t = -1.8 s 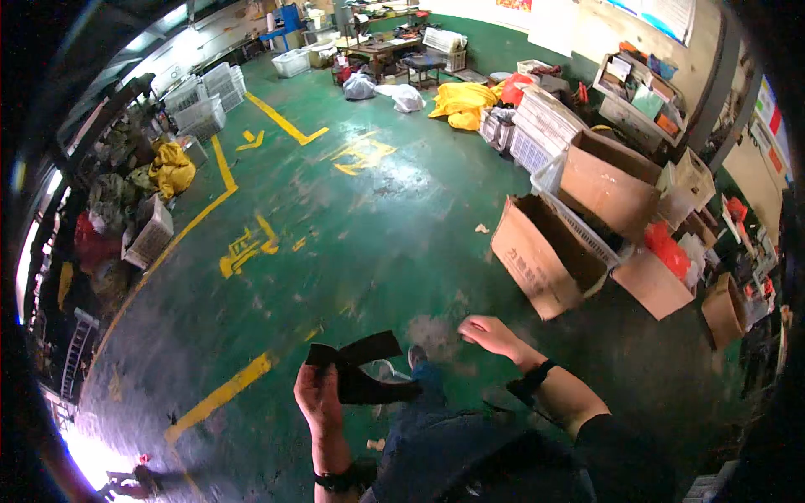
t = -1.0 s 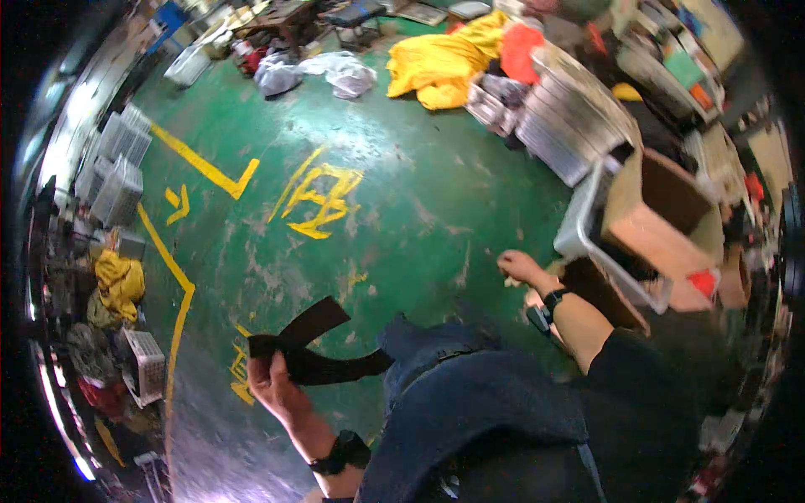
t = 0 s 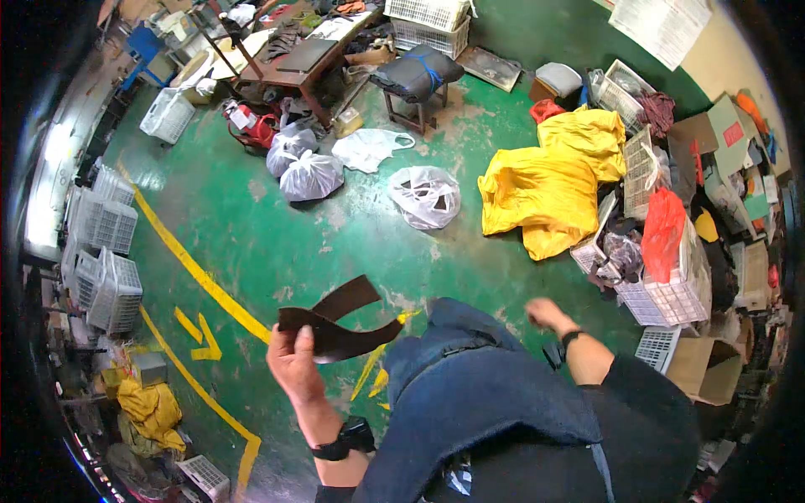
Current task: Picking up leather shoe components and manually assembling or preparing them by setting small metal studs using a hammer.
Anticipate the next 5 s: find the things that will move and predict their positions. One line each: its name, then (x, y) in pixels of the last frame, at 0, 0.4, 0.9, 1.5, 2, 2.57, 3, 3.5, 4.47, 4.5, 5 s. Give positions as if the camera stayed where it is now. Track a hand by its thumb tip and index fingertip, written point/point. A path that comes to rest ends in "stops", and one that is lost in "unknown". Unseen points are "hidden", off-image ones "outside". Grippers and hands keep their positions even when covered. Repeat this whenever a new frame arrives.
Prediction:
brown leather shoe upper: (330, 331) (250, 174) (251, 62) (292, 24) (340, 42) (363, 48) (364, 60) (344, 58) (349, 53) stops
left hand: (304, 330)/(297, 314) (230, 170)/(228, 164) (239, 59)/(238, 57) (281, 21)/(278, 25) (330, 40)/(329, 47) (350, 49)/(350, 51) (354, 66)/(351, 66) (332, 61)/(333, 62) (339, 53)/(339, 54) (340, 52)/(340, 54) (345, 50)/(345, 51)
right hand: (529, 314)/(534, 319) (447, 139)/(448, 144) (432, 136)/(434, 142) (397, 35)/(402, 39) (432, 65)/(436, 65) (453, 66)/(461, 71) (428, 61)/(434, 65) (411, 63)/(411, 66) (336, 38)/(335, 38) stops

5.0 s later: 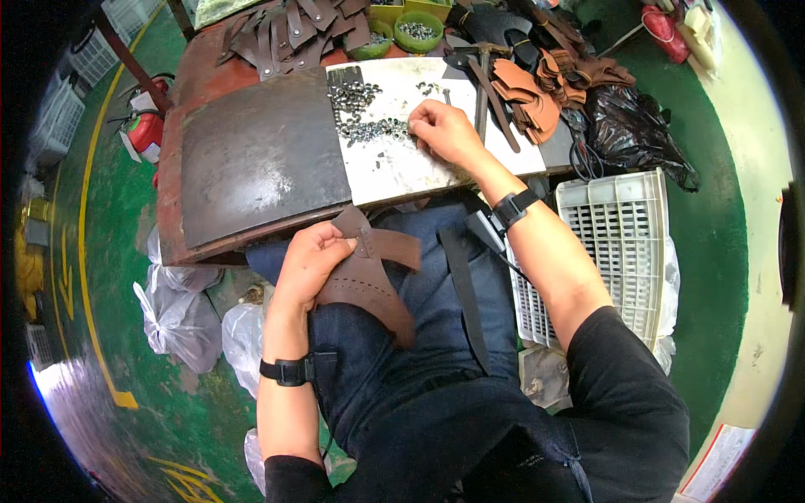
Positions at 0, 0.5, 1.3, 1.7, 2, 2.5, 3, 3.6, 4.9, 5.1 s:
left hand: (356, 241)/(355, 246) (354, 242)/(351, 246) (356, 242)/(355, 245) (358, 247)/(358, 250) (351, 253)/(350, 254) (357, 255)/(355, 241) (354, 251)/(354, 234) (350, 248)/(346, 237) (347, 240)/(348, 224) (344, 243)/(347, 229)
right hand: (416, 127)/(417, 128) (404, 190)/(396, 186) (379, 232)/(376, 228) (371, 244)/(370, 229) (360, 245)/(367, 220) (403, 114)/(406, 113) (408, 109)/(410, 108) (397, 113)/(399, 111) (360, 238)/(361, 234) (357, 244)/(363, 233)

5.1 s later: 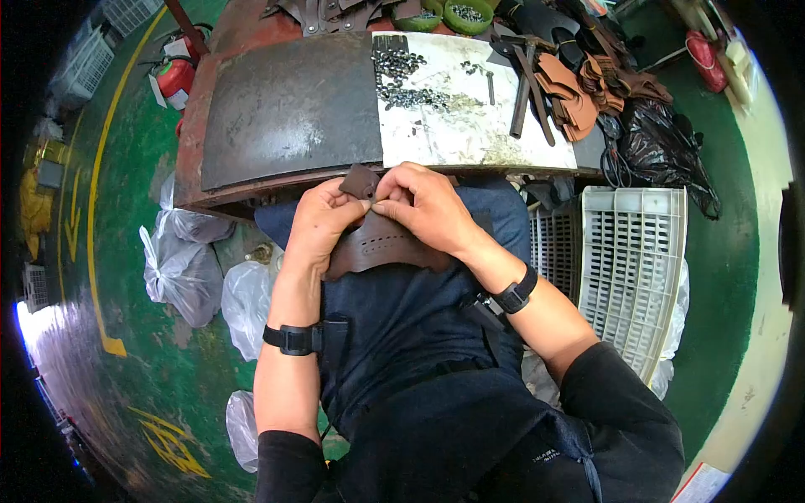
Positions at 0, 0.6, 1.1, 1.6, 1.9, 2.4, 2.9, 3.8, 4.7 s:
brown leather shoe upper: (380, 236) (377, 228) (391, 268) (379, 236) (377, 231) (377, 240) (370, 241) (379, 248) (414, 288)
long dark leather strap: (536, 96) (536, 96) (536, 96) (536, 96) (536, 96) (536, 96) (536, 96) (526, 101) (411, 213)
left hand: (367, 205)/(372, 191) (324, 205)/(323, 167) (350, 223)/(358, 204) (351, 178)/(354, 182) (351, 176)/(355, 182) (348, 175)/(357, 182) (346, 189)/(348, 182) (346, 192)/(348, 187) (422, 253)/(427, 237)
right hand: (380, 207)/(388, 197) (404, 216)/(398, 184) (397, 251)/(377, 253) (477, 74)/(477, 71) (471, 73)/(472, 71) (368, 191)/(370, 186) (394, 158)/(392, 158) (523, 114)/(516, 108) (409, 202)/(401, 194)

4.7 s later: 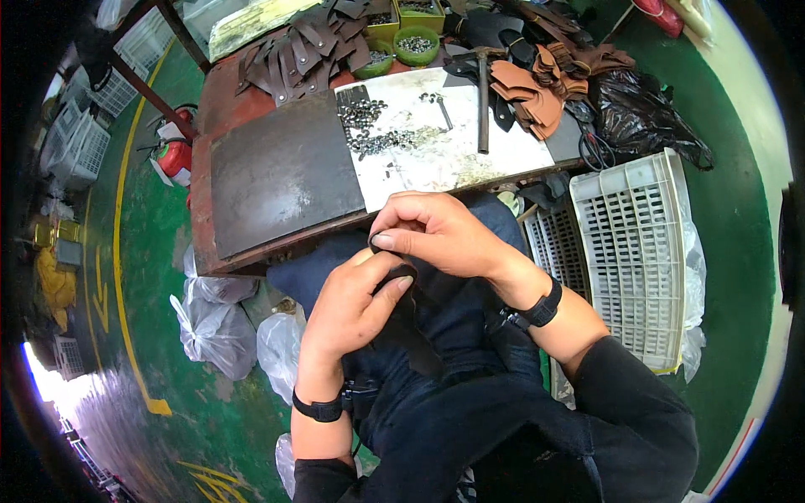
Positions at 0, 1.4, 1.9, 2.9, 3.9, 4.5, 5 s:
brown leather shoe upper: (402, 314) (386, 270) (414, 285) (362, 305) (370, 292) stops
long dark leather strap: (387, 251) (396, 255) (408, 269) (379, 292) hidden hidden hidden
left hand: (406, 284)/(408, 269) (372, 257)/(368, 242) (408, 274)/(405, 257) (363, 281)/(365, 261) (364, 256)/(359, 232) (364, 258)/(358, 232) (349, 266)/(358, 237)
right hand: (383, 243)/(377, 238) (389, 182)/(386, 181) (409, 255)/(395, 257) (361, 238)/(363, 244) (423, 141)/(426, 144) (359, 242)/(361, 227) (362, 244)/(366, 235)

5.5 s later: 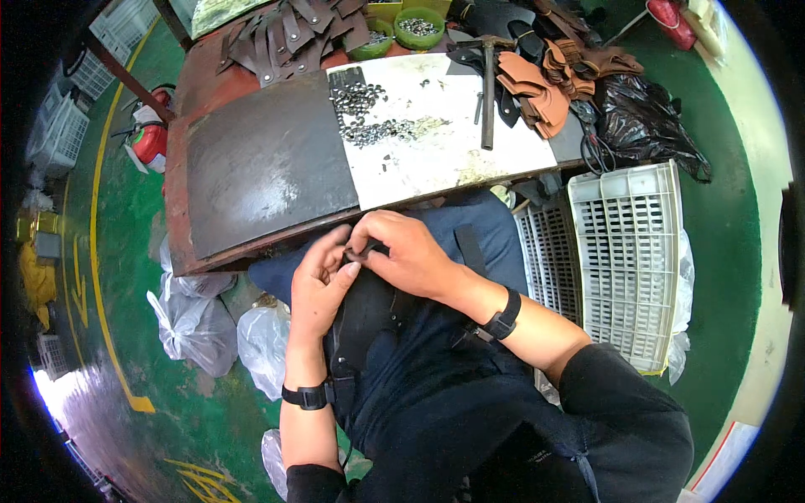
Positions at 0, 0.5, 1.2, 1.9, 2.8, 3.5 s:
brown leather shoe upper: (369, 304) (366, 299) (381, 293) (407, 298) (446, 327) hidden
left hand: (350, 261)/(349, 236) (350, 260)/(351, 248) (360, 264)/(346, 247) (395, 271)/(385, 256) outside outside
right hand: (362, 251)/(362, 243) (389, 83)/(391, 82) (379, 218)/(371, 220) (405, 253)/(383, 253) (461, 265)/(457, 255) (350, 105)/(346, 97)

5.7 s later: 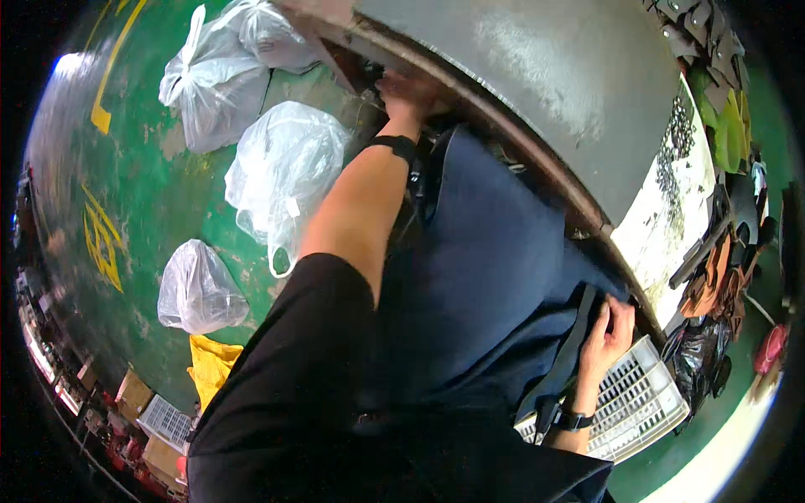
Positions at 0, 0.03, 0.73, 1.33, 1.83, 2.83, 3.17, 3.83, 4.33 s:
white plastic bag: (284, 174) (284, 174) (284, 174) (345, 174) (273, 171) (253, 215) (235, 230) (249, 217) (336, 149)
left hand: (438, 87)/(411, 61) (440, 86)/(416, 61) (355, 162)/(347, 142) (328, 171)/(335, 159) (241, 185)/(232, 116) (134, 287)/(153, 267) (116, 283)/(123, 265) (142, 234)/(167, 214) (255, 113)/(248, 124)
right hand: (608, 308)/(610, 300) (607, 309)/(610, 301) (613, 307)/(616, 299) (566, 307)/(578, 279) (348, 147)/(338, 123) (400, 103)/(387, 87) (330, 185)/(306, 151) (342, 159)/(357, 170) (448, 224)/(456, 174)

